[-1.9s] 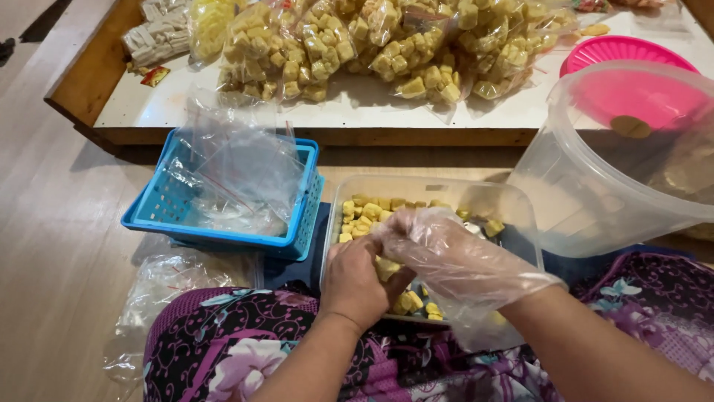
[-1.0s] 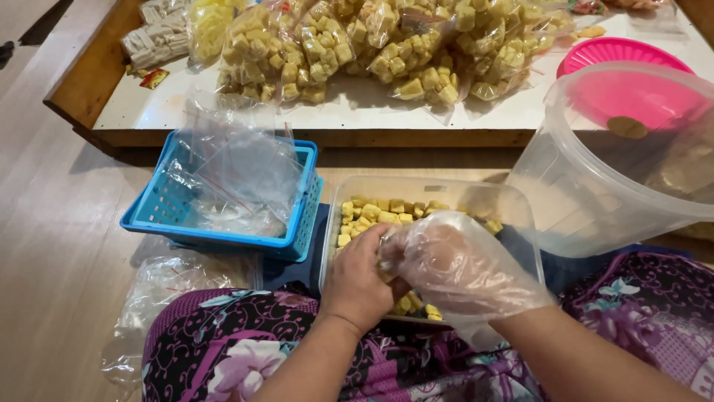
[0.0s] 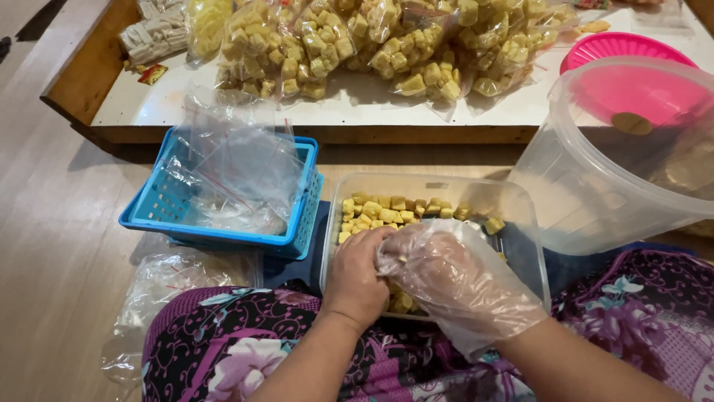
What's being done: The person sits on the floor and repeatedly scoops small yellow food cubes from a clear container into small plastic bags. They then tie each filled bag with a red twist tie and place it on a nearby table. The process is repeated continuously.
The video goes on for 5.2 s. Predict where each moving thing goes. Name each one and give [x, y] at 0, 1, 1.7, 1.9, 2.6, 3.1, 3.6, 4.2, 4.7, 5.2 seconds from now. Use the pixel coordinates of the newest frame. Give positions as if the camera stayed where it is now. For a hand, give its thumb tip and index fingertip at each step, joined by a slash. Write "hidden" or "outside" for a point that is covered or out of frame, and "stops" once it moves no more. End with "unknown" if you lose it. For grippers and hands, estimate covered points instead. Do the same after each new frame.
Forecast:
small clear zip bag of yellow cubes: [390, 274] [395, 265] [395, 264] [397, 265] [405, 273] [404, 273] [396, 258] [389, 262] [394, 268] [390, 264]
left hand: [379, 267]/[394, 232] [393, 269]/[389, 275] [396, 273]/[383, 267] [394, 275]/[385, 265] [411, 294]/[401, 261] [427, 283]/[412, 271] [412, 275]/[394, 243] [409, 285]/[391, 230] [418, 289]/[400, 232] [412, 285]/[391, 223]
right hand: [410, 259]/[403, 254] [421, 217]/[428, 229] [429, 322]/[434, 306] [430, 315]/[423, 296] [424, 273]/[421, 276] [410, 268]/[414, 280] [397, 242]/[399, 232] [417, 265]/[398, 261] [391, 259]/[393, 272] [407, 262]/[403, 272]

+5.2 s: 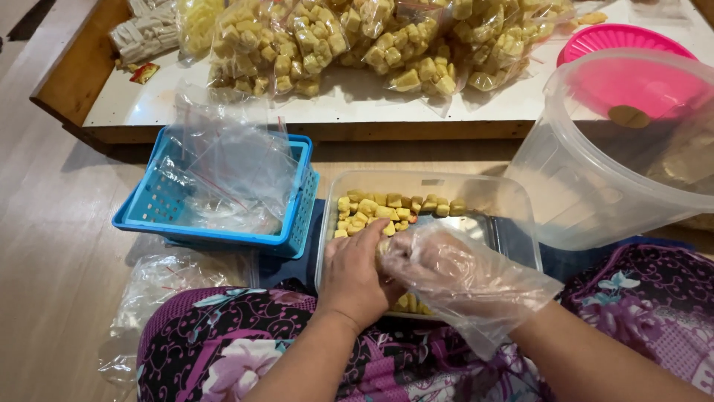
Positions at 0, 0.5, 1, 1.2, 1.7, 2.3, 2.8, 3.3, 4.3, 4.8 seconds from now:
small clear zip bag of yellow cubes: [386, 262] [391, 269] [396, 256] [395, 255] [396, 254] [401, 253] [395, 259] [397, 255] [391, 258] [388, 258]
left hand: [408, 284]/[387, 221] [384, 276]/[391, 257] [395, 257]/[385, 244] [409, 263]/[387, 232] [411, 269]/[388, 231] [406, 265]/[389, 231] [401, 271]/[386, 251] [386, 266]/[382, 261] [420, 280]/[388, 216] [403, 267]/[381, 205]
right hand: [403, 260]/[399, 271] [385, 248]/[386, 259] [403, 247]/[405, 233] [406, 285]/[423, 245] [416, 321]/[429, 318] [426, 235]/[434, 243] [377, 233]/[389, 243] [391, 243]/[390, 244] [374, 264]/[363, 258] [387, 248]/[387, 256]

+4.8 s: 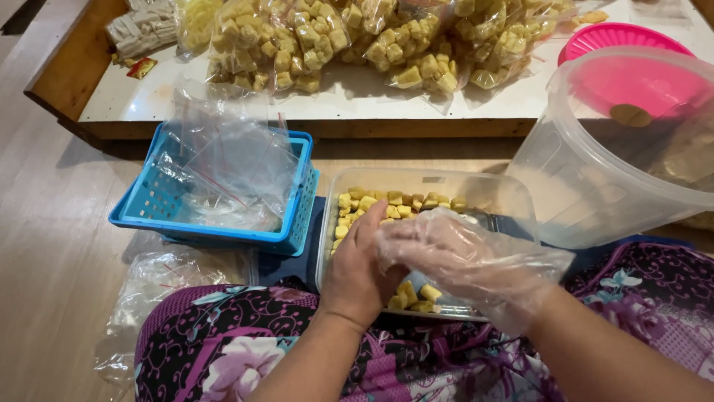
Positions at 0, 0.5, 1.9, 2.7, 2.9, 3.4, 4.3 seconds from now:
small clear zip bag of yellow cubes: [389, 256] [386, 263] [393, 264] [393, 255] [387, 261] [378, 248] [389, 240]
left hand: [403, 265]/[382, 202] [396, 263]/[396, 231] [400, 268]/[387, 225] [427, 284]/[393, 209] [399, 256]/[399, 254] [385, 243]/[383, 233] [393, 260]/[378, 234]
right hand: [388, 246]/[388, 254] [383, 261]/[382, 269] [387, 241]/[373, 240] [402, 245]/[399, 258] [412, 250]/[409, 253] [385, 239]/[384, 230] [413, 312]/[420, 308]

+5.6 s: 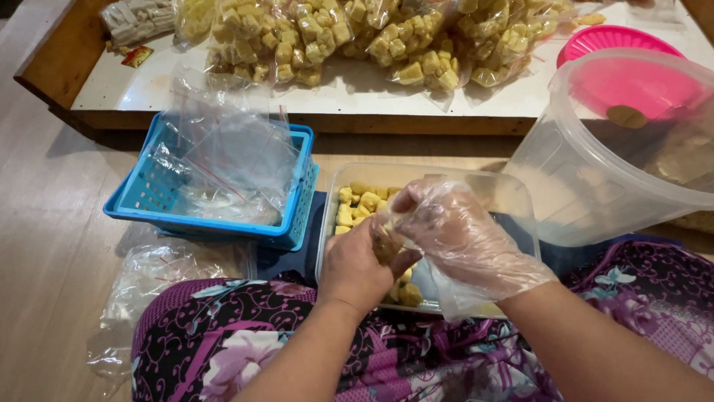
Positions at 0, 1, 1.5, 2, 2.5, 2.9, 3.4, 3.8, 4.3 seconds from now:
small clear zip bag of yellow cubes: [387, 239] [386, 250] [387, 254] [382, 238] [388, 243] [391, 245] [393, 245] [394, 258] [397, 255]
left hand: [419, 259]/[387, 243] [427, 277]/[403, 224] [429, 286]/[405, 230] [400, 253]/[375, 219] [402, 256]/[380, 223] [406, 259]/[382, 227] [404, 262]/[386, 229] [415, 273]/[400, 237] [415, 274]/[397, 243]
right hand: [391, 218]/[392, 207] [394, 245]/[393, 253] [390, 254]/[385, 260] [422, 241]/[431, 235] [401, 306]/[415, 295] [410, 302]/[419, 303] [442, 230]/[444, 239] [402, 239]/[403, 238] [408, 254]/[387, 242]

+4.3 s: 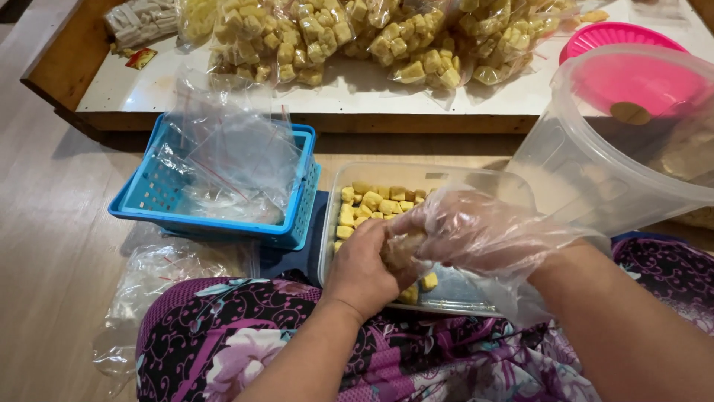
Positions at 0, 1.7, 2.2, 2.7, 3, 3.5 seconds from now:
small clear zip bag of yellow cubes: [399, 252] [387, 247] [387, 256] [388, 236] [393, 236] [395, 240]
left hand: [418, 271]/[399, 241] [427, 268]/[394, 216] [411, 255]/[399, 255] [409, 249]/[388, 230] [409, 255]/[389, 232] [413, 255]/[395, 230]
right hand: [410, 251]/[389, 240] [414, 239]/[414, 237] [385, 248]/[377, 248] [435, 283]/[429, 257] [410, 295]/[406, 287] [438, 240]/[443, 251]

